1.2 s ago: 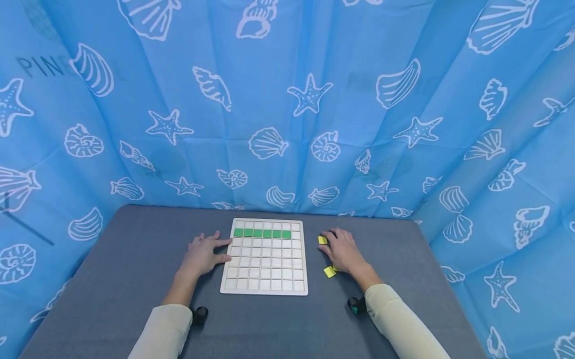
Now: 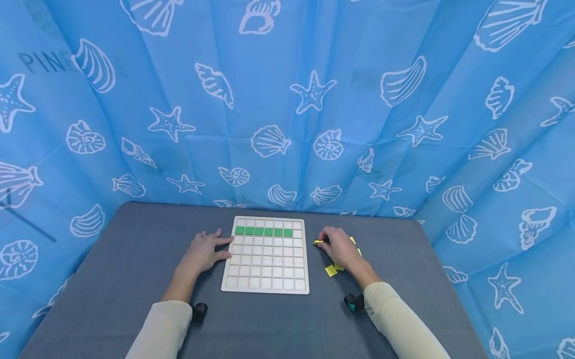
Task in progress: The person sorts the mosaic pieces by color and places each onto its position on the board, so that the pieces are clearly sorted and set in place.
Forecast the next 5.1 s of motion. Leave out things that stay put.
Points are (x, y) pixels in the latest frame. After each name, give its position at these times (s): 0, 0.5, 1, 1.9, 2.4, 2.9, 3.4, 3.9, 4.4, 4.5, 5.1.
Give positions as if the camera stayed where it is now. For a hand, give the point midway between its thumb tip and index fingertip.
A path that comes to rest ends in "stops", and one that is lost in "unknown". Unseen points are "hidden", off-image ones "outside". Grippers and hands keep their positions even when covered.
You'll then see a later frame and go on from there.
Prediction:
yellow square mosaic tile: (319, 241) (304, 238) (290, 234) (260, 231) (246, 236) (240, 238) stops
right hand: (324, 243) (310, 237) (295, 232) (267, 229) (253, 233) (246, 236) (245, 238) (244, 241) (247, 233) (247, 232) (261, 231)

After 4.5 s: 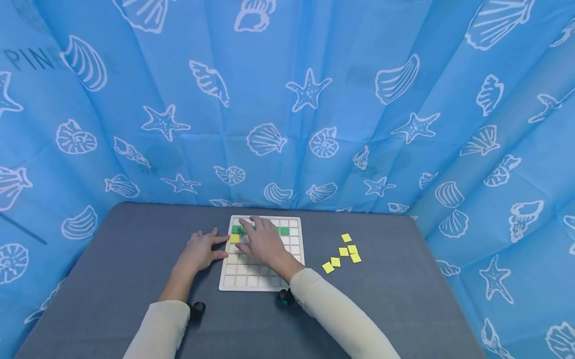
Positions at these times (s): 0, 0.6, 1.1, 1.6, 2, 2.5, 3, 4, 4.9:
right hand: (244, 231) (258, 230) unknown

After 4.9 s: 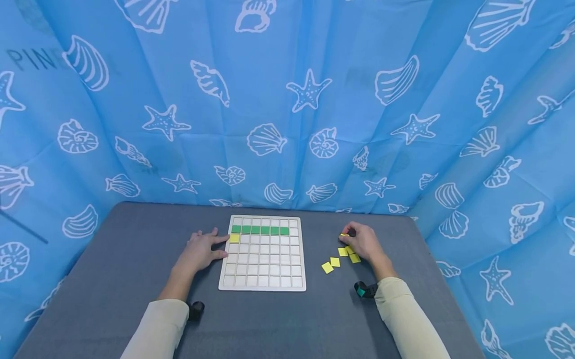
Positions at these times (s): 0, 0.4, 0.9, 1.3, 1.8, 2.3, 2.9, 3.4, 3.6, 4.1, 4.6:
yellow square mosaic tile: (345, 235) (338, 230) (322, 228) (306, 230) (293, 229) (277, 229) (259, 231) (249, 234) (247, 235) (244, 238) (243, 238)
right hand: (348, 237) (342, 231) (326, 228) (311, 228) (297, 228) (281, 227) (264, 229) (255, 232) (252, 233) (251, 235) (251, 239)

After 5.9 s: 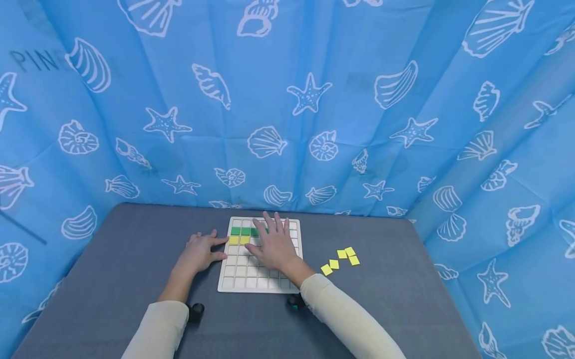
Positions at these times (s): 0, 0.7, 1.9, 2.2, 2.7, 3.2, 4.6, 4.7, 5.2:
yellow square mosaic tile: (341, 254) (341, 254) (341, 254) (341, 254) (341, 254) (341, 254) (335, 240) (333, 239) (317, 236)

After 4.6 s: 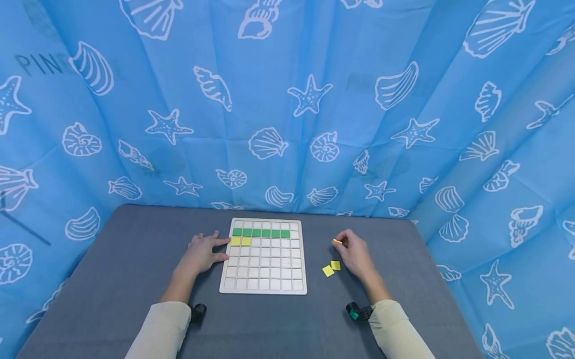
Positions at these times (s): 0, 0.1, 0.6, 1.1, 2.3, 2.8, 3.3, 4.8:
yellow square mosaic tile: (337, 241) (334, 240) (318, 237) (306, 236) (272, 236) (260, 240) (256, 241) (256, 242)
right hand: (341, 243) (338, 241) (322, 236) (311, 234) (278, 236) (267, 237) (262, 240) (261, 235)

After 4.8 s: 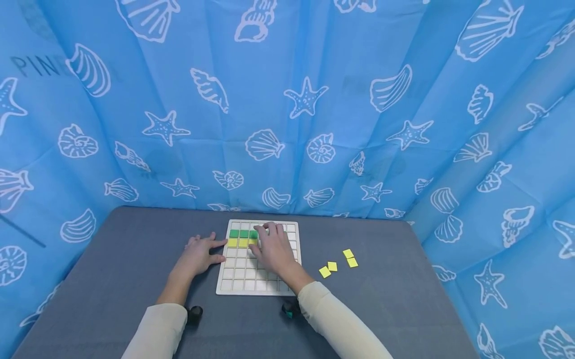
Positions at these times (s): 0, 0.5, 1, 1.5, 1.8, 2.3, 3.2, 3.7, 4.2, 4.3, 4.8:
right hand: (257, 236) (262, 238) (269, 237) unknown

